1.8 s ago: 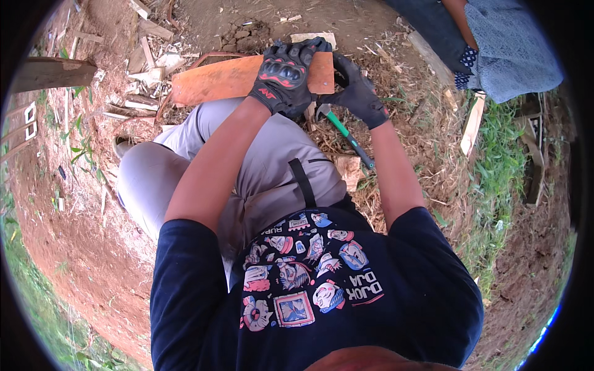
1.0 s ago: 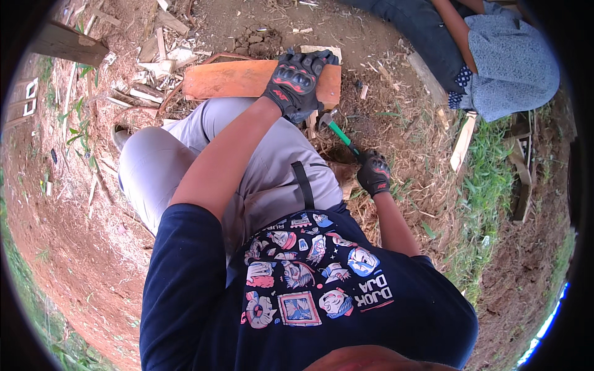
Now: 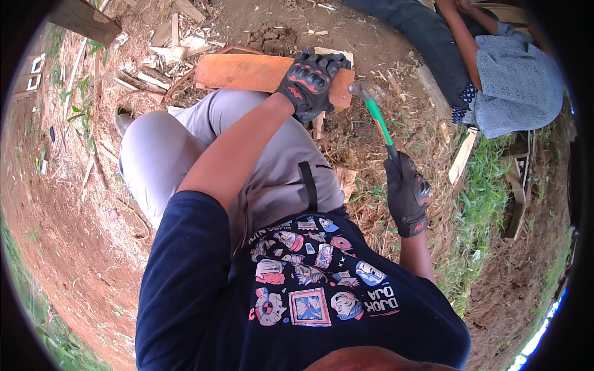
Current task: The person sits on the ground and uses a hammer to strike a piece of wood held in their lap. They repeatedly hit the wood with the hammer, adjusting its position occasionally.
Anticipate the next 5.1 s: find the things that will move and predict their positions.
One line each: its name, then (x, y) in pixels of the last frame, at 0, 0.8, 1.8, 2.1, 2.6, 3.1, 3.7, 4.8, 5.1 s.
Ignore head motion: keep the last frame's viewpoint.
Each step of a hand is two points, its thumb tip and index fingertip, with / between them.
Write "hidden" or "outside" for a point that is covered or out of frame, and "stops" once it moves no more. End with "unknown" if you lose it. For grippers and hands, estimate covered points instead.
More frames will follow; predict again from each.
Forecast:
orange wooden workpiece: (273, 74) (274, 75) (269, 74) (272, 73) (269, 73) (275, 73) (269, 73) (293, 78) (235, 73)
green-handled claw hammer: (385, 133) (394, 142) (409, 137) (385, 130) (419, 132) (394, 144) (395, 126) (371, 133) (351, 139)
left hand: (338, 100)/(342, 58) (335, 102)/(344, 58) (333, 103)/(341, 57) (331, 107)/(341, 61) (331, 101)/(339, 57) (335, 105)/(341, 61) (330, 104)/(339, 59) (297, 99)/(303, 51) (216, 103)/(205, 51)
right hand: (387, 163)/(392, 157) (386, 166)/(390, 161) (396, 167)/(399, 161) (387, 164)/(391, 164) (397, 160)/(400, 160) (379, 164)/(380, 165) (386, 158)/(390, 162) (368, 156)/(370, 161) (354, 158)/(356, 162)

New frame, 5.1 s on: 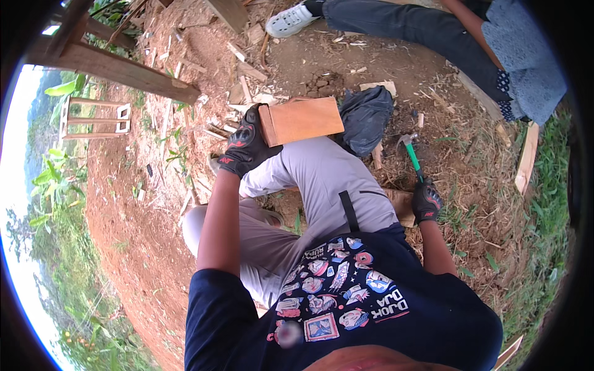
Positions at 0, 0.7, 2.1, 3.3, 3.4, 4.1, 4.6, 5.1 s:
orange wooden workpiece: (295, 121) (282, 132) (268, 155) (288, 132) (291, 130) (307, 121) (298, 128) (290, 130)
green-handled claw hammer: (416, 164) (411, 180) stops
left hand: (285, 145)/(268, 107) (278, 159)/(251, 120) (232, 122)/(245, 136) (267, 127)/(270, 113) (269, 123)/(273, 110) (309, 117)/(296, 102) (321, 136)/(300, 102) (316, 134)/(298, 101)
right hand: (421, 183)/(424, 187) (302, 98)/(314, 108) (287, 120)/(302, 124) (320, 87)/(319, 91) (322, 86)/(321, 90) (353, 74)/(358, 83) (350, 73)/(347, 88) (341, 80)/(344, 88)

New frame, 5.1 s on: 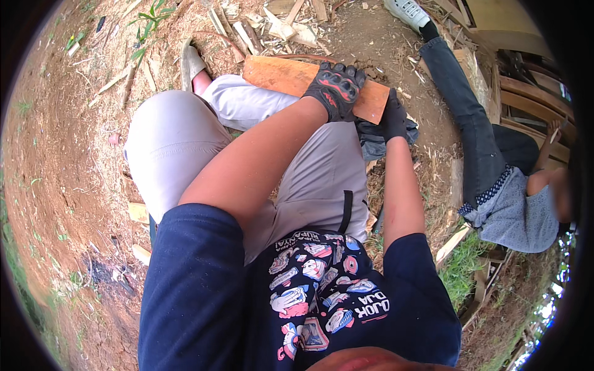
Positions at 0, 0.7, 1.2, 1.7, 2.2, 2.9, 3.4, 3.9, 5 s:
orange wooden workpiece: (312, 83) (398, 118) (398, 131) (384, 129) (382, 131) (391, 146) stops
green-handled claw hammer: (379, 219) (379, 219) (391, 196) (380, 203) stops
black plastic bag: (377, 139) (377, 139) (377, 139) (394, 121) (406, 130) (436, 208) (431, 207) (437, 203) (429, 204)
left hand: (351, 114)/(362, 74) (382, 141)/(401, 96) (397, 162)/(415, 129) (383, 170)/(414, 145) (377, 174)/(408, 149) (376, 170)/(409, 145) stops
right hand: (393, 89)/(382, 93) (416, 203)/(416, 197) (377, 197)/(377, 197) (417, 136)/(418, 131) (433, 144)/(431, 134) (424, 240)/(429, 233) (415, 196)/(420, 189) (440, 209)/(442, 204) (432, 217)/(434, 213)

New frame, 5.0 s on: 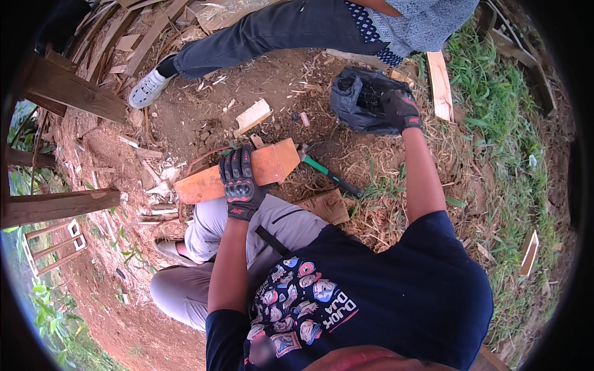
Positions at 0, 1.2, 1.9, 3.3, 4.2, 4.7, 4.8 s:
orange wooden workpiece: (239, 172) (226, 174) (216, 174) (208, 184) (211, 180) stops
green-handled claw hammer: (328, 172) (328, 172) hidden (317, 166) (323, 165) stops
left hand: (271, 181)/(248, 147) (279, 184)/(271, 160) (194, 185)/(185, 184) (238, 153)/(237, 150) (251, 150)/(250, 147) stops
right hand: (383, 104)/(382, 97) (324, 146)/(319, 144) (280, 156)/(274, 131) (316, 183)/(318, 173) (331, 175)/(332, 168) stops

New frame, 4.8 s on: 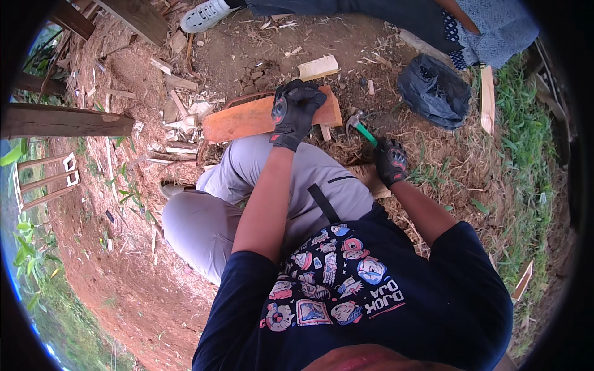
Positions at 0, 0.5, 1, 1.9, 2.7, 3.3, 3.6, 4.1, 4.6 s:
green-handled claw hammer: (373, 141) (372, 142) (371, 141) (371, 139) (407, 117) (367, 108) (371, 109) (368, 114) (374, 116)
right hand: (377, 149)/(379, 143) (377, 150)/(379, 144) (377, 151)/(378, 145) (378, 149)/(379, 143) (411, 134)/(412, 119) (388, 131)/(377, 107) (386, 134)/(378, 110) (390, 139)/(382, 117) (387, 142)/(380, 117)

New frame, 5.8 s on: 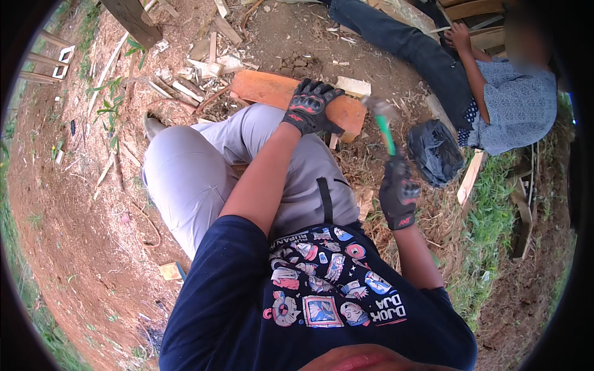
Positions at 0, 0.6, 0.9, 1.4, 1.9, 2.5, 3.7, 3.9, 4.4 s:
orange wooden workpiece: (296, 96) (293, 93) (296, 95) (294, 95) (298, 96) (294, 95) (303, 102) (310, 102) (310, 102)
green-handled claw hammer: (388, 141) (432, 132) (384, 141) (410, 131) (437, 170) (417, 124) (369, 188) stops
left hand: (338, 133)/(340, 92) (337, 131)/(339, 89) (335, 126)/(341, 89) (333, 124)/(337, 92) (333, 122)/(338, 90) (331, 120)/(335, 89) (325, 126)/(329, 87) (323, 126)/(321, 85) (263, 126)/(259, 97)
right hand: (390, 168)/(399, 146) (416, 160)/(434, 140) (392, 164)/(397, 142) (399, 161)/(411, 141) (406, 163)/(410, 156) (407, 156)/(412, 150) (380, 204)/(381, 202) (400, 186)/(399, 184) (428, 149)/(434, 138)

